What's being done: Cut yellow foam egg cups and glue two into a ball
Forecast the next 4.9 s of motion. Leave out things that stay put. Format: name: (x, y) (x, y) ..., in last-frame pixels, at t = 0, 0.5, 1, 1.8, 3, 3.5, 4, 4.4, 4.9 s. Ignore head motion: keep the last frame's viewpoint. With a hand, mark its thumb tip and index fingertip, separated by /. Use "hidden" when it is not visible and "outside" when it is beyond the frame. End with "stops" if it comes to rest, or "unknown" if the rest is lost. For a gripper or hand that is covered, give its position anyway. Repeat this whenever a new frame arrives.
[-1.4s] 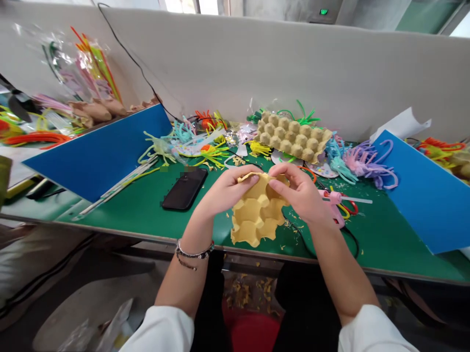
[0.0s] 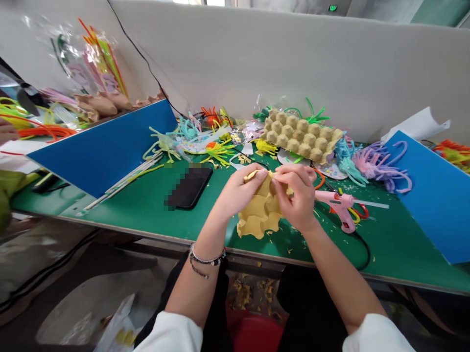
yellow six-cup egg carton piece: (259, 203) (264, 199) (270, 176) (260, 183) (267, 208) (267, 208) (272, 205) (288, 202) (288, 196)
left hand: (268, 170)/(264, 183) (272, 168)/(268, 181) (277, 172)/(272, 177) (249, 157)/(251, 166) (275, 176)/(266, 178) (275, 180)/(265, 184) (277, 181)/(275, 184) (276, 189)/(280, 192) (282, 180)/(282, 177)
right hand: (276, 180)/(271, 187) (279, 177)/(281, 184) (278, 177)/(280, 189) (293, 246)/(281, 249) (274, 181)/(273, 186) (272, 185)/(270, 192) (280, 181)/(274, 180) (288, 186)/(282, 186) (295, 177)/(287, 179)

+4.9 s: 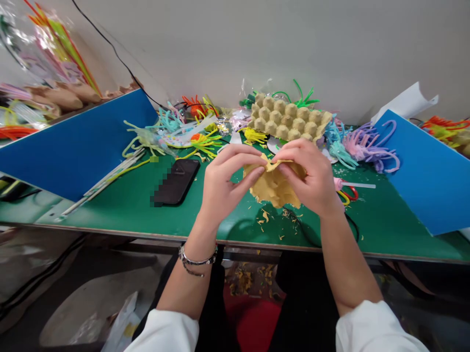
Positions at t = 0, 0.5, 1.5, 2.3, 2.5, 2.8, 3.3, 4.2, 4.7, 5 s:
yellow six-cup egg carton piece: (273, 183) (271, 193) (275, 183) (272, 172) (274, 174) (274, 172) (276, 174) (271, 172) (290, 158) (292, 166)
left hand: (265, 167)/(266, 164) (267, 175)/(270, 153) (255, 176)/(247, 178) (249, 160)/(243, 168) (255, 163)/(248, 165) (255, 164)/(247, 168) (256, 168)/(246, 171) (252, 160)/(244, 169) (269, 217)/(264, 227) (271, 242)/(275, 252)
right hand: (279, 162)/(271, 165) (279, 163)/(279, 164) (285, 155)/(285, 156) (284, 153)/(284, 155) (289, 152)/(290, 153) (287, 150)/(289, 153) (286, 152)/(287, 153) (281, 152)/(282, 153) (319, 139)/(317, 136) (318, 142)/(316, 141)

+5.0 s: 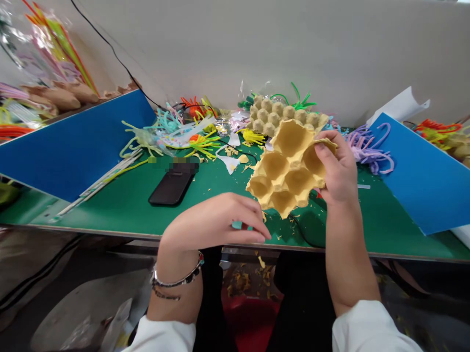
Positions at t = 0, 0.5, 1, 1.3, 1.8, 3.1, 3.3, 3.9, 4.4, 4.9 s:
yellow six-cup egg carton piece: (289, 167) (284, 172) (281, 174) (282, 174) (295, 162) (294, 167) (294, 166) (294, 161) (303, 158) (308, 152)
left hand: (268, 241)/(271, 251) (256, 176)/(254, 176) (254, 175)/(247, 182) (255, 174)/(244, 182) (246, 163)/(240, 176) (263, 175)/(253, 183) (261, 173)/(253, 182) (260, 163)/(250, 173) (270, 240)/(263, 244) (267, 186)/(252, 202)
right hand: (313, 143)/(312, 143) (301, 147)/(302, 148) (298, 150)/(298, 151) (299, 148)/(300, 149) (320, 139)/(323, 138) (316, 144)/(313, 143) (313, 144)/(312, 143) (320, 141)/(318, 144) (343, 135)/(347, 135) (352, 136)/(355, 133)

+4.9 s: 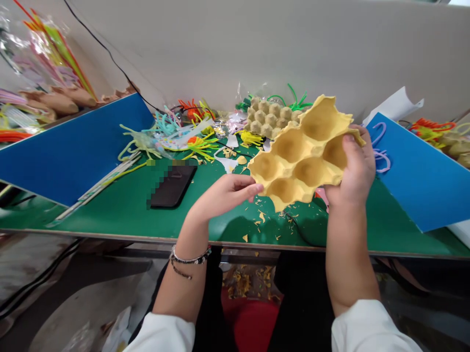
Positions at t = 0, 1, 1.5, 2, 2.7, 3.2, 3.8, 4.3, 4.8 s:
yellow six-cup egg carton piece: (304, 153) (304, 144) (334, 136) (322, 139) (307, 143) (293, 143) (334, 132) (328, 137) (288, 129)
left hand: (264, 186)/(250, 202) (259, 165)/(239, 183) (256, 183)/(239, 204) (268, 182)/(263, 181) (262, 165)/(257, 169) (259, 159)/(245, 170) (279, 185)/(277, 193) (280, 206)/(260, 211) (247, 150)/(243, 166)
right hand: (346, 136)/(350, 133) (349, 142)/(350, 139) (383, 137)/(383, 133) unknown

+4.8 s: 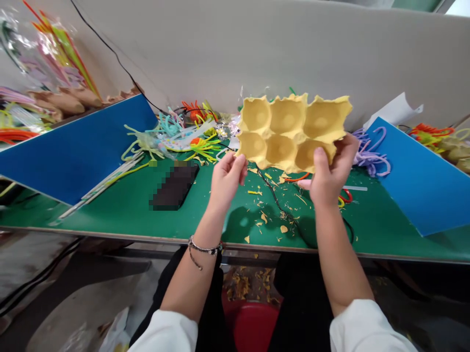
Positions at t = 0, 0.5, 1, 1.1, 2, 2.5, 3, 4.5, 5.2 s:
yellow six-cup egg carton piece: (292, 133) (287, 152) (274, 190) (295, 170) (273, 210) (317, 193) (268, 213) (267, 196) (274, 198)
left hand: (251, 153)/(246, 168) (249, 163)/(231, 188) (271, 185)/(253, 204) (269, 185)/(256, 201) (242, 196)/(234, 204) (271, 212)/(264, 217) (272, 198)/(279, 172) (274, 190)/(265, 192) (276, 183)/(271, 186)
right hand: (320, 151)/(332, 133) (308, 163)/(328, 124) (272, 187)/(264, 177) (271, 184)/(260, 178) (281, 172)/(274, 175) (350, 156)/(336, 157) (277, 175)/(269, 176) (270, 190)/(268, 188) (278, 177)/(275, 177)

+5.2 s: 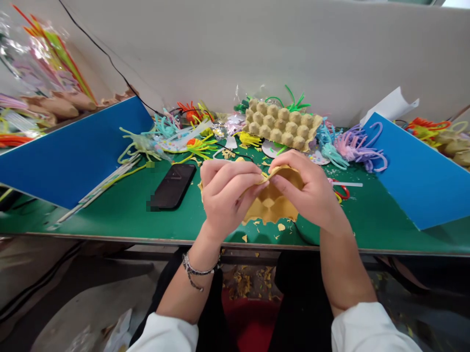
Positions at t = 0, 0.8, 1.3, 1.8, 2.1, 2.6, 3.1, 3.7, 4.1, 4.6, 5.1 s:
yellow six-cup egg carton piece: (267, 197) (264, 182) (263, 199) (252, 209) (248, 219) (242, 218) stops
left hand: (268, 181)/(263, 184) (164, 184)/(198, 176) (268, 201)/(270, 189) (256, 183)/(252, 180) (257, 192)/(250, 195) (251, 190)/(250, 193) (251, 188)/(249, 192) (254, 190)/(252, 192) (255, 191)/(251, 189) (255, 191)/(250, 191) (252, 188)/(250, 192)
right hand: (271, 175)/(268, 175) (276, 167)/(276, 167) (273, 177)/(271, 175) (258, 184)/(257, 182) (259, 195)/(259, 196) (255, 196)/(260, 205) (256, 197)/(258, 209) (257, 200)/(257, 200) (256, 198)/(256, 200) stops

